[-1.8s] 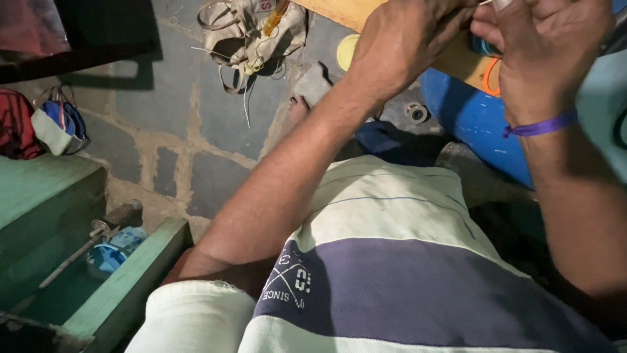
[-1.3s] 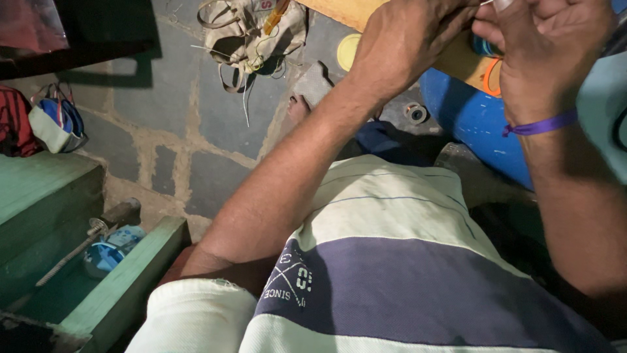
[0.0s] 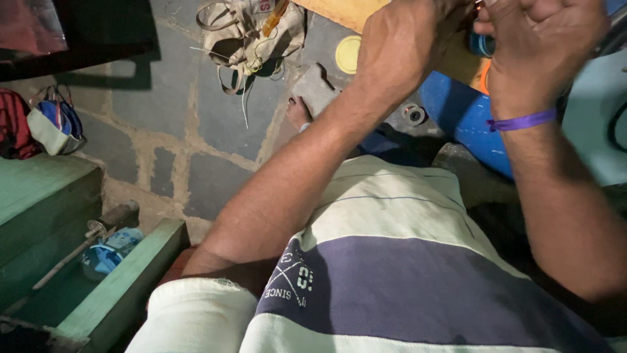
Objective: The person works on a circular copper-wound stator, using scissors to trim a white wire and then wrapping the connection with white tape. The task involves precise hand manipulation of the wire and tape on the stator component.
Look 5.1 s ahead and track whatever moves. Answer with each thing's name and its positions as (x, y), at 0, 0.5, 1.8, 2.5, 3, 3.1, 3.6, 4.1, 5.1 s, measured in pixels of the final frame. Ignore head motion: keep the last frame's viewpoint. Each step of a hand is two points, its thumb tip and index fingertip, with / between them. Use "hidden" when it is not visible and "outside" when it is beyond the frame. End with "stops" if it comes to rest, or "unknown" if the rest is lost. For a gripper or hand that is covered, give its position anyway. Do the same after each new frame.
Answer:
right hand: outside (494, 12)/(490, 11) (498, 7)/(492, 10) outside/(487, 17) (491, 3)/(488, 21) (490, 3)/(489, 21) (489, 5)/(483, 18) (489, 4)/(488, 14) (497, 8)/(492, 18)

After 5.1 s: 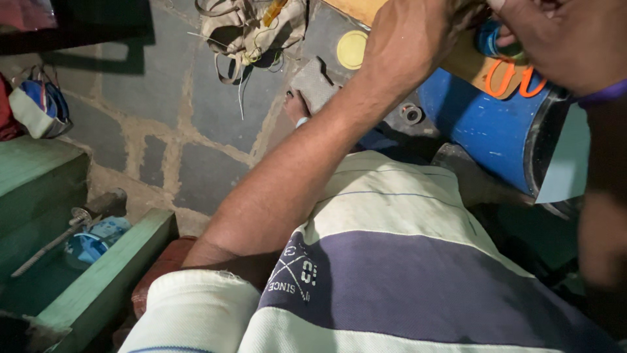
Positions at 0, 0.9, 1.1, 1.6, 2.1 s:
left hand: (465, 16)/outside (470, 7)/outside (453, 9)/outside stops
right hand: (508, 4)/(501, 14) (503, 1)/(496, 11) outside/(495, 4) (514, 1)/(512, 11) (509, 4)/(514, 20)

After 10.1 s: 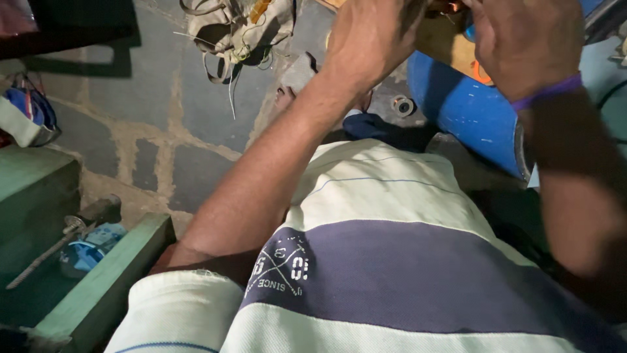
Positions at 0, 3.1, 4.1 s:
left hand: (426, 3)/outside (417, 24)/outside (405, 31)/outside
right hand: (495, 26)/(479, 12) (473, 2)/(487, 1) outside

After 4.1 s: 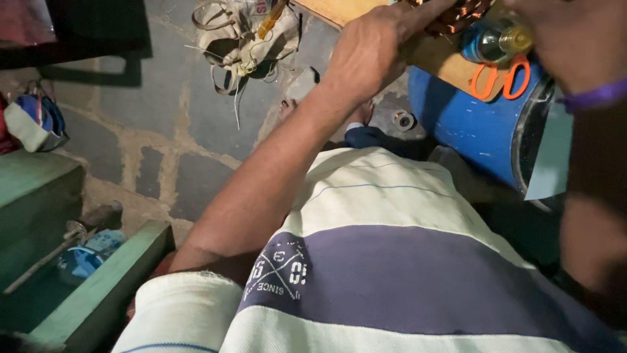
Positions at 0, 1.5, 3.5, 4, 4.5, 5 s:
short white wire sleeve: hidden (468, 100) hidden hidden hidden (486, 63)
left hand: (410, 41)/outside (419, 127)/(423, 55) (298, 165)/(298, 159) (313, 191)/(310, 183) (442, 86)/(444, 61) (461, 71)/(466, 22)
right hand: (516, 11)/(516, 2) (475, 98)/(478, 92) (370, 95)/(371, 94) (354, 180)/(355, 176) (498, 76)/(499, 67) (497, 69)/(494, 66)

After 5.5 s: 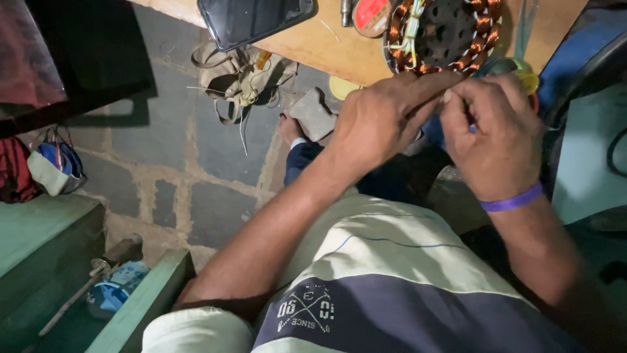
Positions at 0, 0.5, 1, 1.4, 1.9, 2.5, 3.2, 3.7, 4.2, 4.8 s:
short white wire sleeve: (454, 94) (459, 86) (464, 76) (464, 76) (458, 80) (452, 81) (453, 85) (455, 84) (453, 80) hidden
left hand: (435, 104)/(448, 76) (444, 86)/(443, 75) (440, 83)/(437, 70) (440, 85)/(438, 72) (440, 86)/(437, 74) (440, 86)/(437, 76) (441, 94)/(447, 66) (440, 93)/(449, 76) (440, 94)/(445, 78) (446, 89)/(445, 57)
right hand: (450, 95)/(462, 97) (480, 80)/(482, 83) (482, 71)/(488, 59) (481, 69)/(487, 60) (473, 77)/(479, 66) (465, 86)/(462, 82) (467, 76)/(477, 69) (471, 78)/(471, 71) (457, 91)/(459, 80) (461, 93)/(459, 82)

